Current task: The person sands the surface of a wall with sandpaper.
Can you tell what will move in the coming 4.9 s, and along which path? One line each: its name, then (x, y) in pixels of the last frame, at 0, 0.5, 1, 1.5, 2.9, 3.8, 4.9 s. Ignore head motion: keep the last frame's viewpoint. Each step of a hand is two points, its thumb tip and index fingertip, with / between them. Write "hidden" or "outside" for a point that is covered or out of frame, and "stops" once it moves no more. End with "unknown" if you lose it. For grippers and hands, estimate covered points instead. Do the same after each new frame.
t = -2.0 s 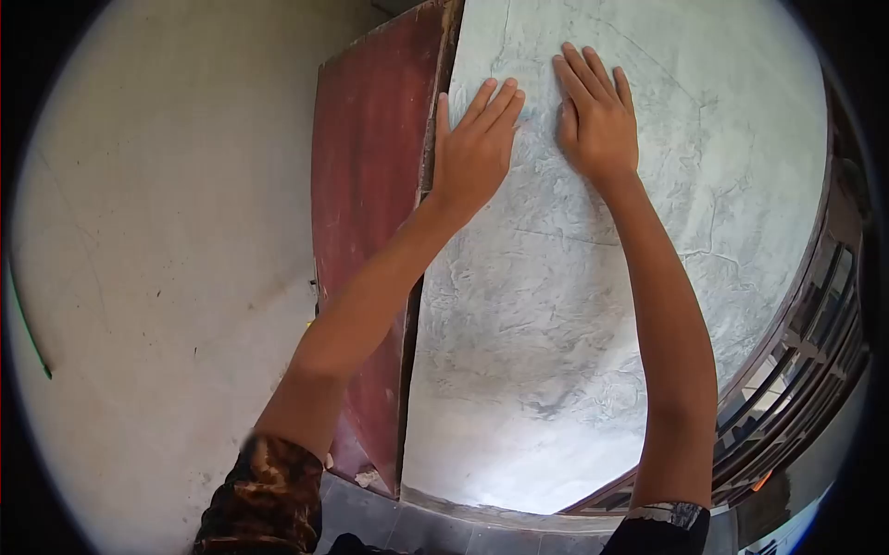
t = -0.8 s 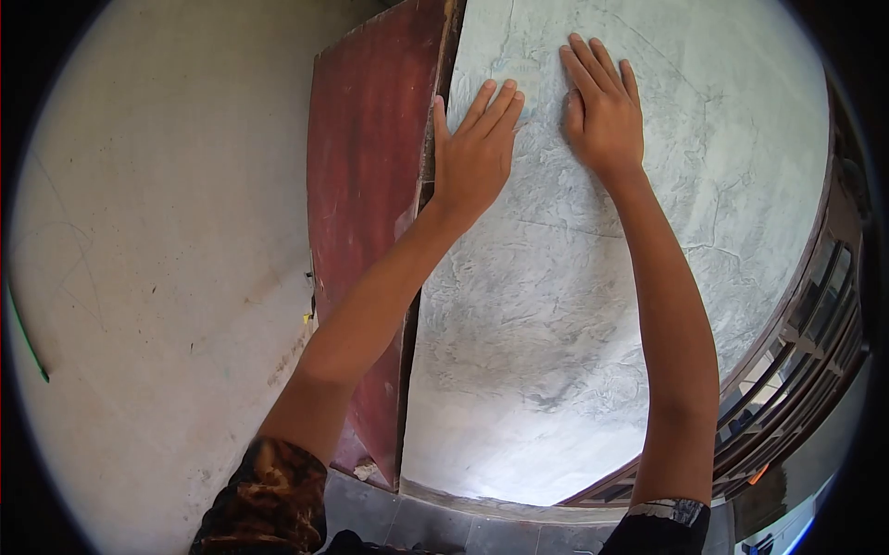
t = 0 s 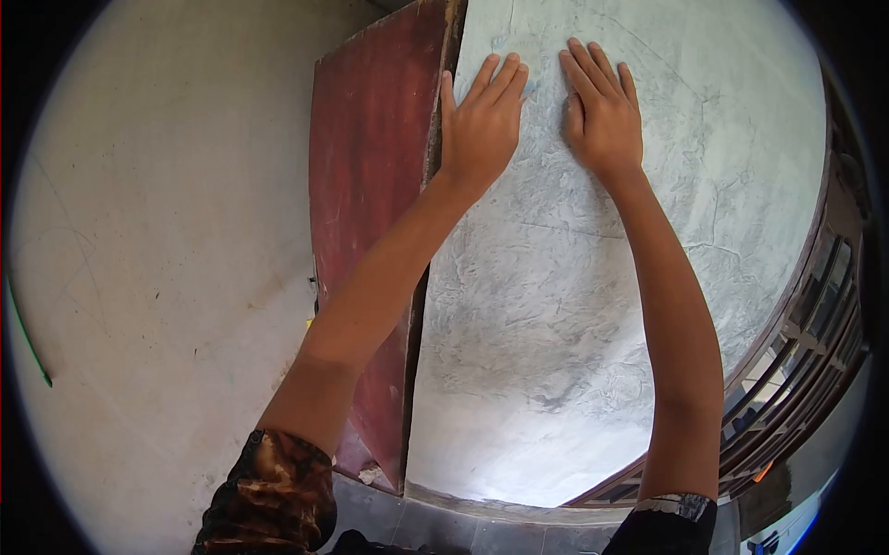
pale grey sandpaper piece: (511, 72) (509, 34) (511, 31) (507, 48) (489, 40) (481, 33) (485, 40)
left hand: (520, 96)/(524, 69) (517, 61)/(521, 34) (518, 67)/(525, 41) (508, 92)/(515, 65) (484, 3)/outside (480, 1)/outside (486, 3)/outside

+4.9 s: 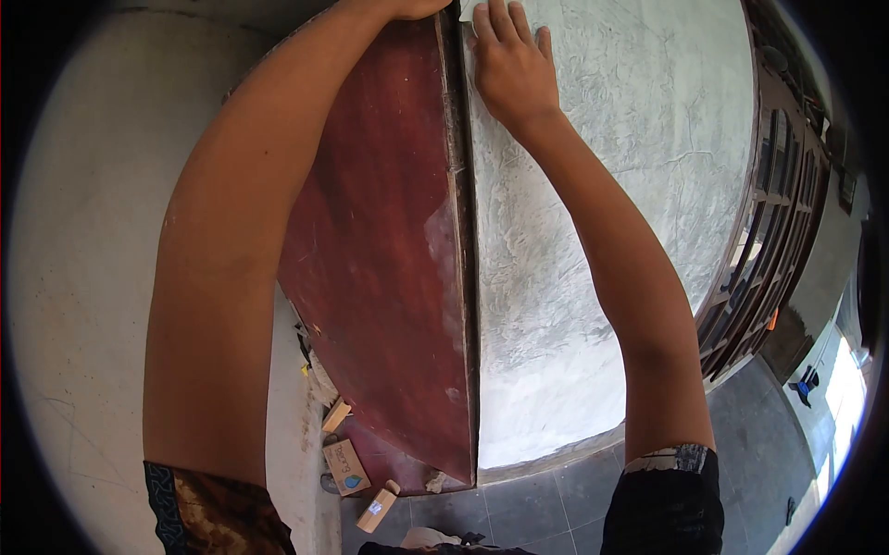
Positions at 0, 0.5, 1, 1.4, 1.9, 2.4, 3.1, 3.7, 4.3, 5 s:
pale grey sandpaper piece: (486, 11) (490, 58) (489, 52) (488, 48) outside outside (487, 11) (486, 29) (491, 15) (492, 34)
right hand: (476, 42)/(485, 9) (476, 78)/(480, 41) unknown

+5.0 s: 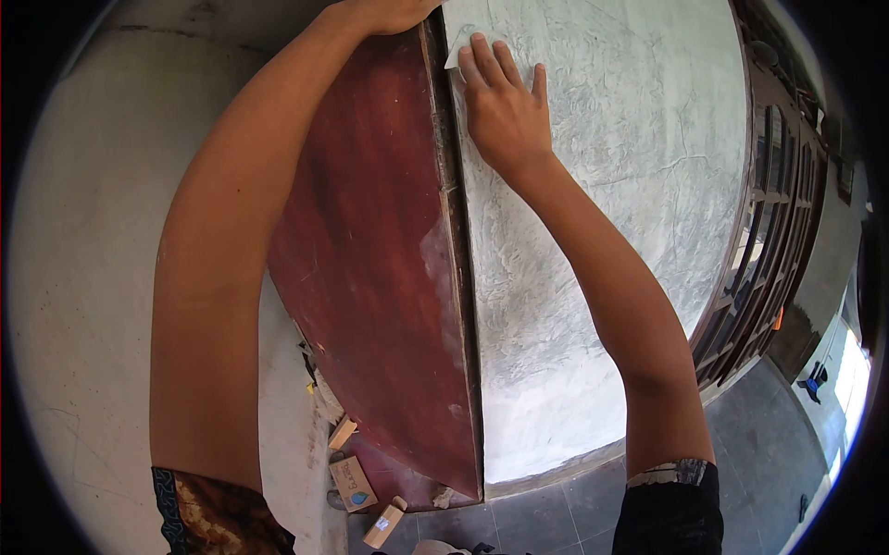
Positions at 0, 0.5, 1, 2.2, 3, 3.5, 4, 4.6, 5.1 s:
pale grey sandpaper piece: (476, 51) (469, 13) (475, 57) (476, 73) (471, 67) (472, 13) (471, 41) (467, 13) (471, 41)
right hand: (460, 83)/(464, 49) (465, 46)/(468, 13) (464, 83)/(467, 50) (465, 95)/(460, 58) (462, 98)/(467, 58) (469, 55)/(469, 20) (462, 77)/(462, 41) (458, 59)/(460, 25) (468, 74)/(464, 38)

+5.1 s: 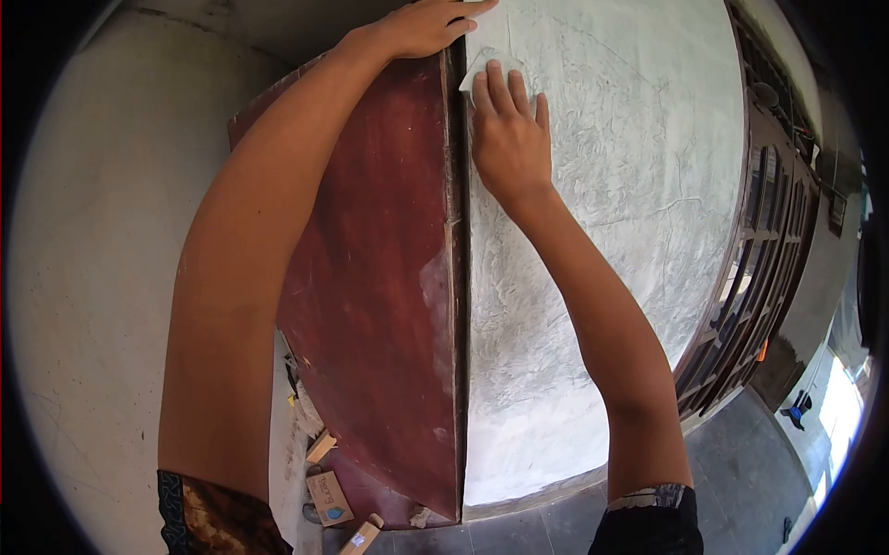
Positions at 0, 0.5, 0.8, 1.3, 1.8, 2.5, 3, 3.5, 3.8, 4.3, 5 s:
pale grey sandpaper piece: (490, 76) (487, 108) (487, 90) (489, 106) (493, 52) (486, 65) (495, 39) (487, 109) (494, 60) (490, 116) (486, 92)
right hand: (484, 109)/(483, 73) (477, 136)/(481, 99) (470, 120)/(482, 81) (473, 135)/(482, 98) (471, 92)/(484, 57) (464, 105)/(477, 68) (474, 80)/(488, 47) (472, 129)/(480, 93) (476, 101)/(485, 67) (471, 142)/(479, 103) (468, 118)/(480, 81)

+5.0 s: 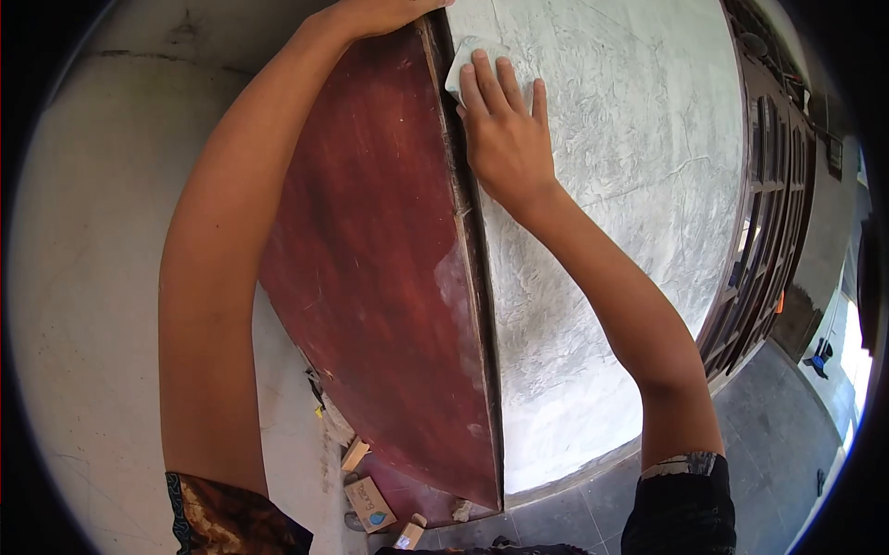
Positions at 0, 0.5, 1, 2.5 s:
pale grey sandpaper piece: (478, 69) (475, 72) (479, 19) (478, 32)
right hand: (463, 100)/(470, 59) (463, 104)/(465, 62) (462, 67)/(473, 30) (465, 81)/(472, 40)

